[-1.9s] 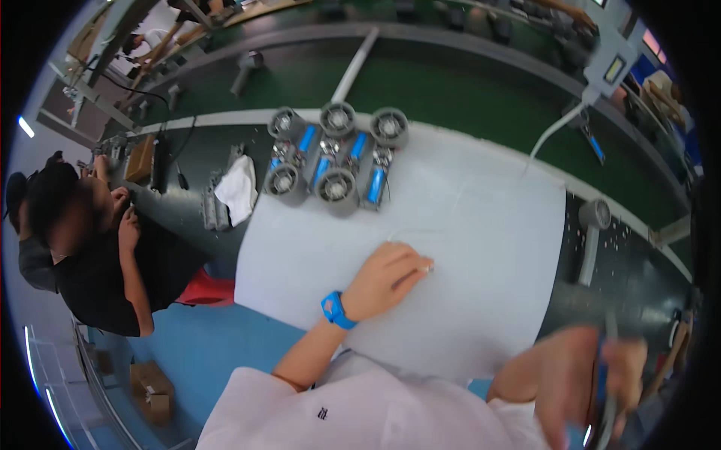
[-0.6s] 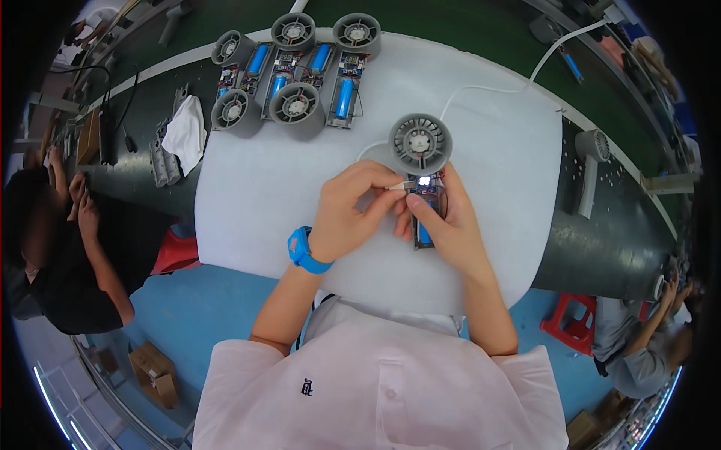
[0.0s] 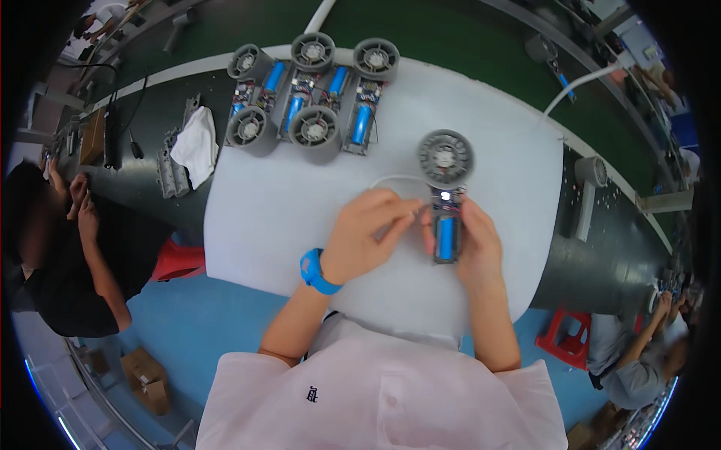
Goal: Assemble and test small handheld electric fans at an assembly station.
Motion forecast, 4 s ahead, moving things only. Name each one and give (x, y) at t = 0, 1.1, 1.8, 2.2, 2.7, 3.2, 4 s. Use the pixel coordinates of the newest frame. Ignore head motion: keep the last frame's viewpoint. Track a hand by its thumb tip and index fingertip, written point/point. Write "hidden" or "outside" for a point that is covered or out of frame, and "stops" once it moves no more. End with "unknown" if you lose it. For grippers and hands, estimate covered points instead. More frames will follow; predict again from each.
white USB charging cable: (403, 178) (433, 184) (460, 193) (453, 185) (447, 176) (432, 175) (441, 165)
gray handheld fan with blue battery: (446, 189) (235, 17) stops
gray handheld fan with blue battery: (552, 65) (552, 65) (494, 22) outside (493, 230) (476, 214) (471, 211)
left hand: (406, 221)/(417, 206) (411, 234)/(423, 222) (417, 227)/(428, 218) (418, 226)/(428, 217) (415, 221)/(426, 211) (409, 218)/(418, 208) (407, 218)/(418, 206)
right hand: (472, 197)/(436, 201) outside/(321, 0) (484, 40)/(501, 39) (436, 9)/(455, 10) (462, 227)/(470, 207) (459, 216)/(453, 203) (469, 225)/(458, 211)

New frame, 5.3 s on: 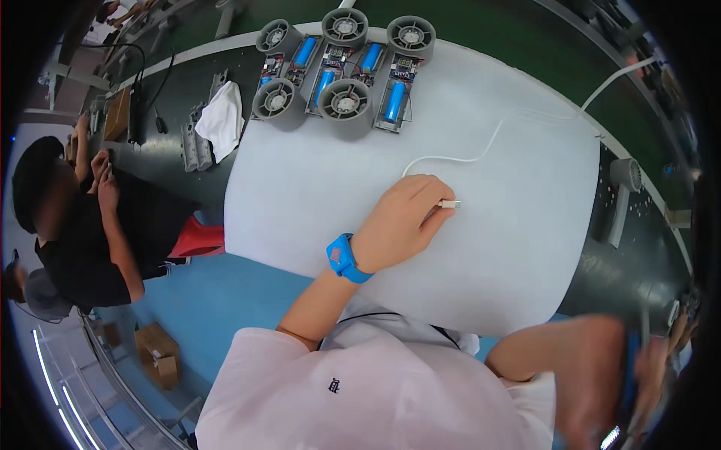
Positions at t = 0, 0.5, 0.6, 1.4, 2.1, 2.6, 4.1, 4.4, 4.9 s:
white USB charging cable: (484, 155) (468, 155) (464, 156) (504, 134) (482, 160) (429, 170) (477, 138) (486, 135) (491, 139)
gray handheld fan with blue battery: (631, 371) (499, 185) (497, 184) (476, 194) outside outside outside stops
gray handheld fan with blue battery: (674, 172) (674, 172) (674, 172) (674, 172) (674, 172) (674, 172) (643, 129) (656, 123) (556, 228)
left hand: (446, 215)/(448, 205) (443, 210)/(445, 198) (443, 210)/(446, 198) (439, 209)/(445, 198) (447, 225)/(460, 213) (444, 232)/(458, 220) (430, 228)/(446, 217) (435, 226)/(450, 215) (443, 218)/(458, 206)
right hand: (651, 390)/(653, 370) (477, 204)/(480, 179) (474, 208)/(477, 182) (500, 197)/(469, 205) outside/(391, 4) outside (641, 122)/(650, 140) (654, 130)/(652, 134) (536, 244)/(540, 215)

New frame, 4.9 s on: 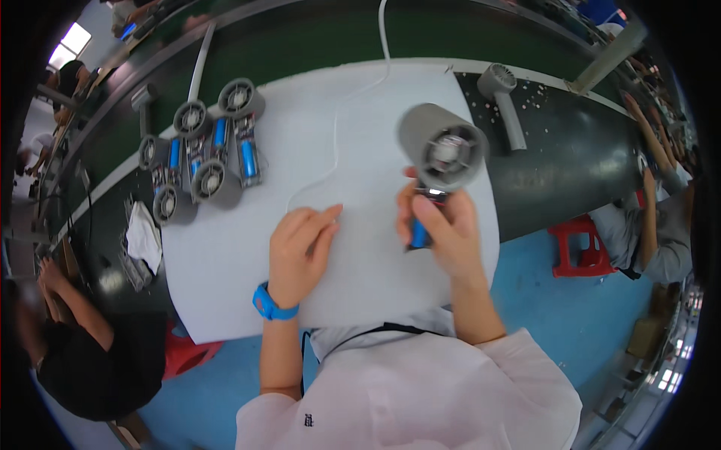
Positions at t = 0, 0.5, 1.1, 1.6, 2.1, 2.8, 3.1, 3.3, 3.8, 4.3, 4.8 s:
white USB charging cable: (336, 141) (319, 165) (318, 206) (317, 208) (316, 210) (298, 191) (305, 191) (305, 188) (331, 165) (339, 160) (340, 174)
gray handheld fan with blue battery: (437, 174) (469, 224) (500, 283) (508, 262) (513, 245) (292, 237) (297, 227) (295, 221) (371, 180) (189, 64) (165, 89)
left hand: (333, 228)/(338, 210) (323, 221)/(325, 205) (321, 214)/(323, 200) (320, 219)/(322, 207) (321, 216)/(316, 203) (333, 234)/(334, 219) (333, 238)/(333, 223) (334, 234)/(333, 220) (335, 227)/(334, 192) (344, 232)/(343, 202) (346, 237)/(346, 212)

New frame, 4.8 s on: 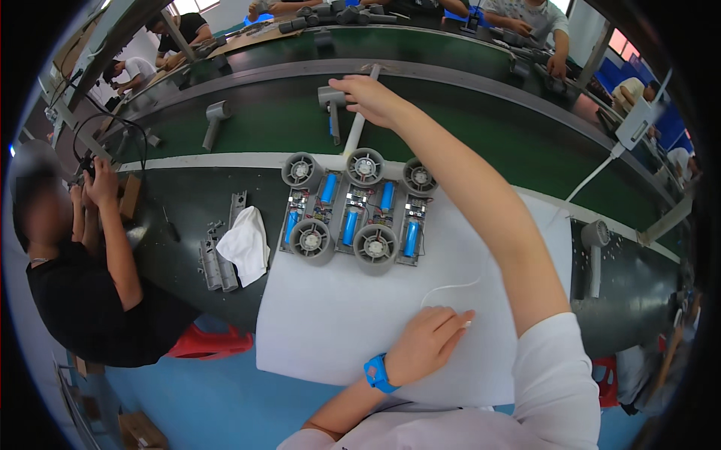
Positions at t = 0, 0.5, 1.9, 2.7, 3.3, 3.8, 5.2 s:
white USB charging cable: (478, 280) (473, 279) (487, 219) stops
gray handheld fan with blue battery: (332, 110) (398, 141) stops
left hand: (460, 332)/(472, 314) (456, 328)/(470, 315) (445, 313)/(461, 285) (441, 312)/(462, 285) (436, 313)/(461, 287) (435, 313)/(461, 286) (446, 314)/(463, 287)
right hand: (333, 86)/(336, 88) (486, 390)/(471, 386) (454, 310)/(448, 302) stops

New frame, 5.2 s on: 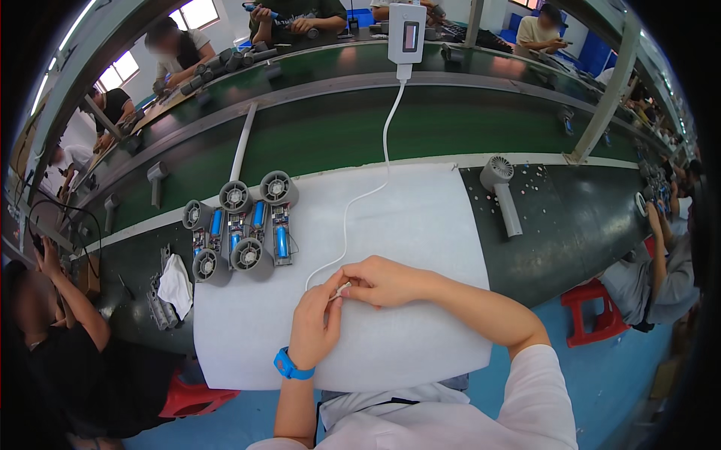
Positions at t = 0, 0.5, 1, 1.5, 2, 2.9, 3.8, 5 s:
white USB charging cable: (346, 206) (347, 206) (347, 205) (348, 207) (348, 204) (349, 205) (327, 261) (330, 259)

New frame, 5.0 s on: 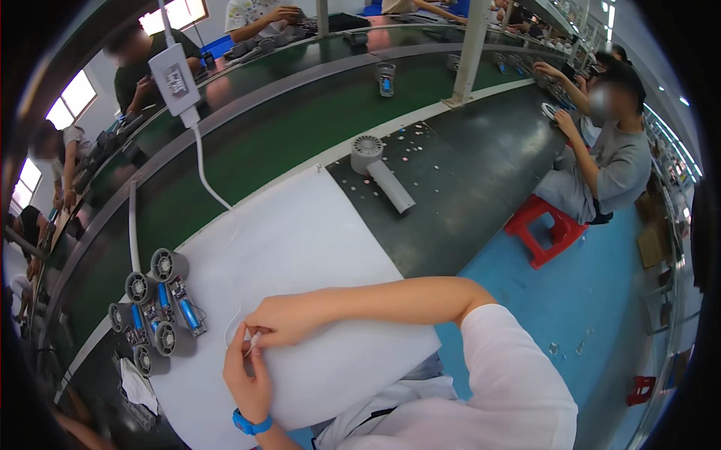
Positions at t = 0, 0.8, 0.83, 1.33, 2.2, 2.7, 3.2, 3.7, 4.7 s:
white USB charging cable: (234, 315) (243, 272) (243, 271) (238, 291) (237, 314) (244, 294) (246, 291) (244, 292) (238, 315)
gray handheld fan with blue battery: (386, 79) (386, 82) (385, 81) (367, 145) (248, 335) (433, 272) (504, 323) (463, 285) (257, 334)
left hand: (253, 348)/(242, 325) (267, 355)/(263, 340) (267, 355)/(263, 339) (264, 356)/(260, 339) (264, 347)/(258, 332) (268, 343)/(264, 331) (268, 346)/(260, 333) (268, 344)/(263, 333) (265, 352)/(260, 342)
right hand: (261, 341)/(265, 334) (370, 90)/(384, 92) (370, 89)/(382, 91) (339, 180)/(348, 157) (271, 341)/(262, 320) (473, 370)/(436, 298) (464, 361)/(450, 331) (513, 417)/(472, 369) (281, 351)/(269, 324)

